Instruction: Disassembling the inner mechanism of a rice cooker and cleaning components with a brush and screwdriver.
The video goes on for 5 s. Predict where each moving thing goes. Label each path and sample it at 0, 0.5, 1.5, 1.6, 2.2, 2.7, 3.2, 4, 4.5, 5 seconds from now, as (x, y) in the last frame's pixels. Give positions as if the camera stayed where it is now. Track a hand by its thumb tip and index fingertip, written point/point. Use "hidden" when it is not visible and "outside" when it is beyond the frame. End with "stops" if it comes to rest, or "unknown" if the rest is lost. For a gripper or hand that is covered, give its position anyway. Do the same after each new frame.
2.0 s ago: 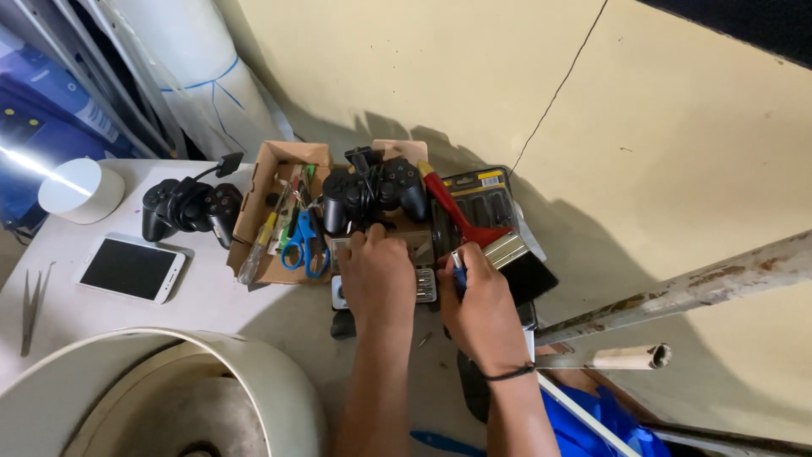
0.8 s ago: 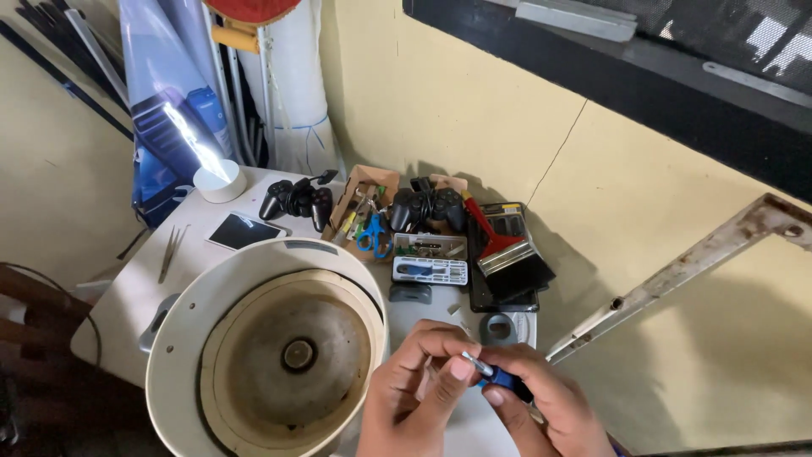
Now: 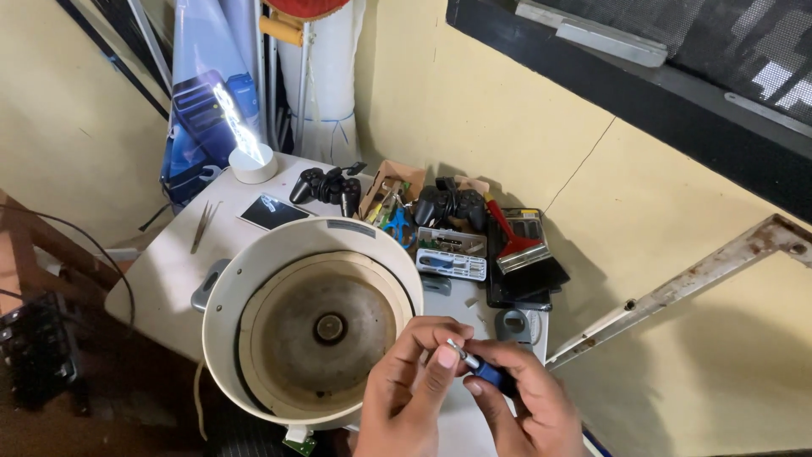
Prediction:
blue-handled screwdriver: (485, 369) (464, 376) (263, 309) stops
cream rice cooker body: (313, 322) (313, 322) (355, 320) (358, 320) (366, 323) (368, 326) (369, 338) (374, 333) stops
left hand: (449, 346)/(464, 349) (419, 359)/(434, 349) (173, 310)/(199, 283) (178, 315)/(206, 287) (213, 316)/(213, 296) (214, 321)/(213, 302) (209, 296)/(210, 285) (221, 277)/(220, 273) stops
right hand: (469, 380)/(469, 348) (449, 383)/(465, 360) (263, 309)/(252, 296) (262, 312)/(250, 297) (263, 316)/(245, 301) (262, 314)/(247, 298) (278, 314)/(265, 310) (276, 318)/(290, 324) (278, 318)/(287, 329) (265, 318)/(287, 330)

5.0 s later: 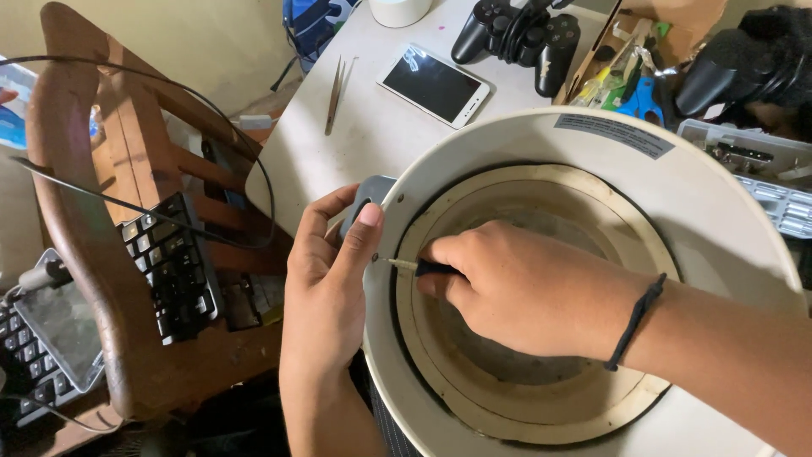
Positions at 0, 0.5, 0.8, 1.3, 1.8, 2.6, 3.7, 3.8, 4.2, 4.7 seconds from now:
blue-handled screwdriver: (429, 268) (429, 266) (412, 276) (424, 279) (415, 269) (398, 260) (410, 260) (406, 258) (430, 264) (409, 264)
right hand: (432, 277)/(465, 301) (411, 274)/(448, 302) (420, 274)/(419, 314) (422, 289)/(442, 300) (413, 276)/(394, 304) (432, 263)/(437, 266) (444, 273)/(439, 278) (446, 267)/(438, 267) (417, 276)/(428, 270) (427, 277)/(437, 304)

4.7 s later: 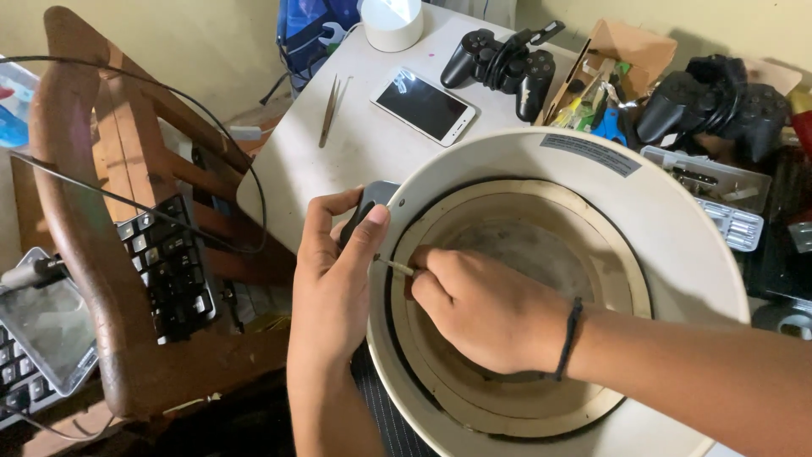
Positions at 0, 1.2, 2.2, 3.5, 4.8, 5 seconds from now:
blue-handled screwdriver: (406, 269) (412, 265) (426, 272) (404, 268) (407, 270) (419, 269)
right hand: (424, 282)/(432, 308) (430, 272)/(440, 305) (429, 284)/(433, 292) (433, 286)/(431, 296) (407, 279)/(394, 265) (413, 266)/(395, 267)

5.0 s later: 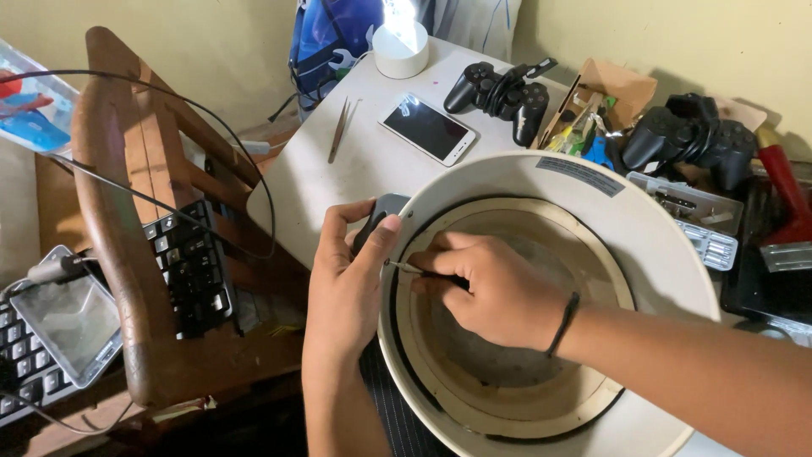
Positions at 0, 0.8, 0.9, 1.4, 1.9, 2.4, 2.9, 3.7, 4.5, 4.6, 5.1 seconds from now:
blue-handled screwdriver: (425, 273) (432, 268) (437, 262) (432, 253) (428, 248) (417, 251) (441, 272) (432, 277) (426, 280) (424, 285) (441, 276)
left hand: (389, 224)/(377, 212) (391, 224)/(379, 213) (392, 224)/(380, 212) (357, 210)/(382, 217) (342, 203)/(383, 209) (359, 221)/(384, 219) (401, 305)/(360, 233) (389, 306)/(358, 232) (391, 303)/(362, 230) stops
right hand: (420, 270)/(403, 271) (428, 278)/(421, 272) (427, 276)/(422, 277) (390, 264)/(392, 268) (401, 265)/(408, 279) (394, 260)/(407, 281) (435, 283)/(450, 309) (429, 285)/(432, 311) (442, 291)/(445, 307) (434, 300)/(423, 297) (424, 292)/(405, 294)

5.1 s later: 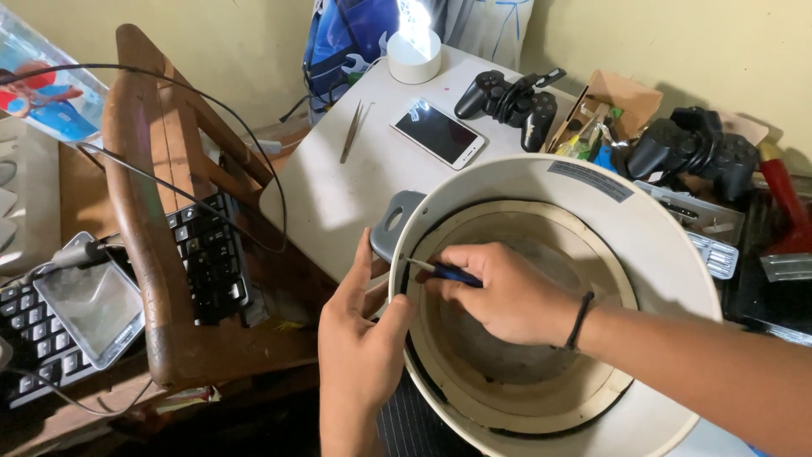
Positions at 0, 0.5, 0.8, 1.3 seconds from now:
blue-handled screwdriver: (448, 273) (426, 268) stops
right hand: (432, 288)/(413, 289) (437, 269)/(464, 304) (442, 270)/(471, 303) (440, 271)/(473, 304)

